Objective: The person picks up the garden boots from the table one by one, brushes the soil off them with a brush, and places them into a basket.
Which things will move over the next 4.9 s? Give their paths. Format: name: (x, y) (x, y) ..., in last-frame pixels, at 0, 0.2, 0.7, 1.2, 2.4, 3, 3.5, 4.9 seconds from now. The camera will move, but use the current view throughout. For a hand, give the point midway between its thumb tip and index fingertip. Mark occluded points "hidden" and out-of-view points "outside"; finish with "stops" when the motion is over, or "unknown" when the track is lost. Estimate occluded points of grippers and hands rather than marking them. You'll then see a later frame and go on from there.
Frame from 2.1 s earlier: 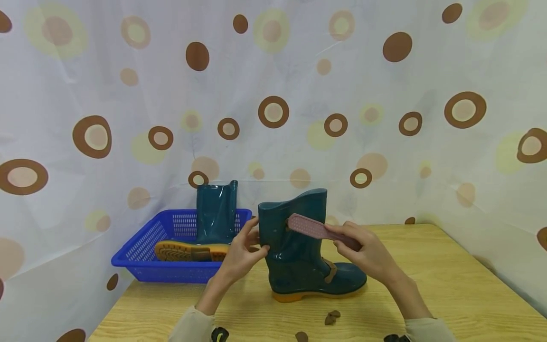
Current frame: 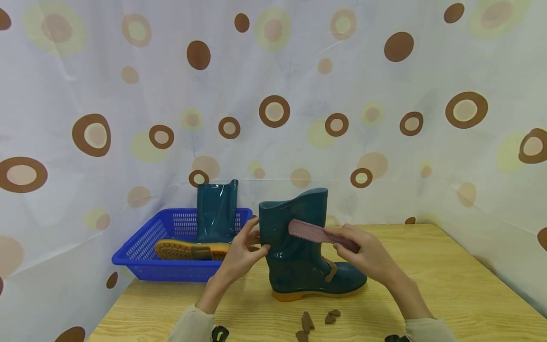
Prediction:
pink long-handled brush: (323, 235) (322, 242) (328, 253) (346, 250) (355, 259) (354, 264) (358, 264) (372, 263)
right hand: (334, 236) (333, 241) (337, 249) (355, 248) (363, 258) (362, 263) (367, 265) (382, 264)

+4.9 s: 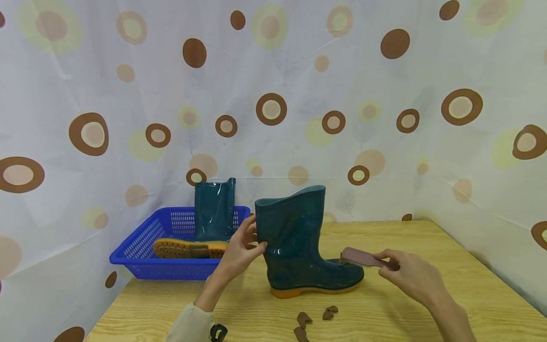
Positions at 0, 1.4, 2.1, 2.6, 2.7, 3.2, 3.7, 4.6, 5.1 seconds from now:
pink long-handled brush: (369, 259) (357, 259) (361, 249) (352, 237) (349, 239) (350, 244) (343, 247) (336, 249) (327, 256)
left hand: (272, 226) (272, 226) (272, 227) (274, 231) (275, 232) (273, 229) (269, 221) (293, 225) (303, 233)
right hand: (378, 260) (366, 260) (368, 248) (358, 240) (357, 240) (355, 243) (349, 247) (343, 249) (334, 256)

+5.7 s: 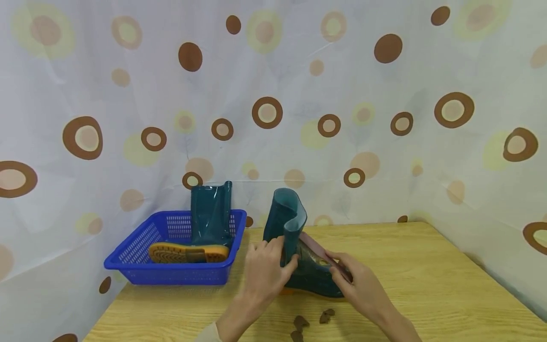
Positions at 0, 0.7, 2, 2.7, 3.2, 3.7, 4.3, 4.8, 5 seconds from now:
teal rubber boot with orange sole: (294, 247) (294, 257) (287, 243) (286, 255) (294, 264) (291, 264) (291, 264) (295, 261) (300, 258)
pink long-handled brush: (324, 255) (333, 250) (335, 248) (325, 258) stops
left hand: (298, 248) (290, 224) (281, 202) (283, 211) (294, 224) (291, 240) (290, 244) (286, 239) (285, 236)
right hand: (332, 256) (341, 250) (344, 250) (335, 259) stops

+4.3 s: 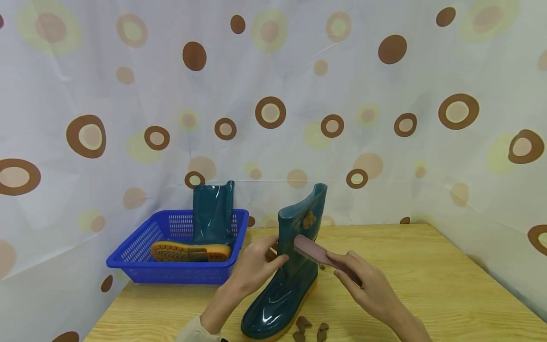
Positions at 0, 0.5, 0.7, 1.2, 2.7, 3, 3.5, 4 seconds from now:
teal rubber boot with orange sole: (294, 264) (297, 261) (303, 258) stops
pink long-handled brush: (327, 257) (327, 257) (326, 258) (326, 259) (342, 242) (341, 242) (339, 248) (345, 240)
left hand: (293, 245) (289, 239) (288, 236) stops
right hand: (335, 260) (336, 259) (336, 261) (335, 261) (353, 246) (351, 247) (350, 251) (355, 245)

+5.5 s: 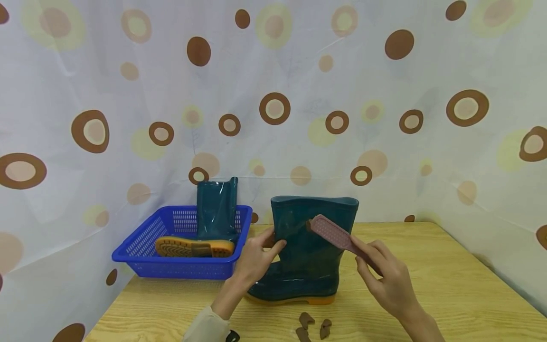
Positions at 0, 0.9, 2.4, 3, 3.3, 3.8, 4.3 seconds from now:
pink long-handled brush: (346, 241) (344, 248) (333, 263) (341, 249) (336, 259) (335, 259) (339, 248)
right hand: (357, 246) (355, 251) (345, 262) (352, 254) (347, 260) (347, 261) (350, 251)

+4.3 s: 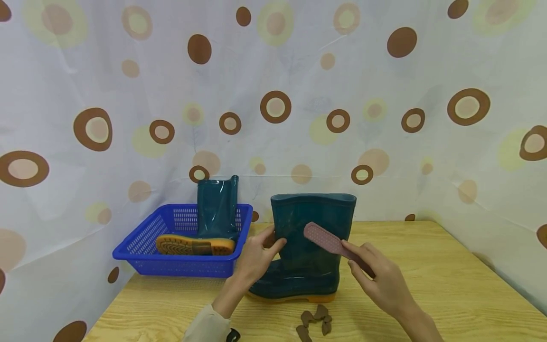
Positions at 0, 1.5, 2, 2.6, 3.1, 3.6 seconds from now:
teal rubber boot with orange sole: (306, 251) (306, 251) (307, 251) (314, 250) (316, 229) (283, 200)
pink long-handled brush: (339, 247) (350, 240) (349, 239) (352, 238) stops
left hand: (291, 229) (294, 236) (294, 256) (295, 248) (298, 231) (268, 207)
right hand: (350, 250) (363, 245) (362, 244) (364, 244) (368, 242) (368, 243)

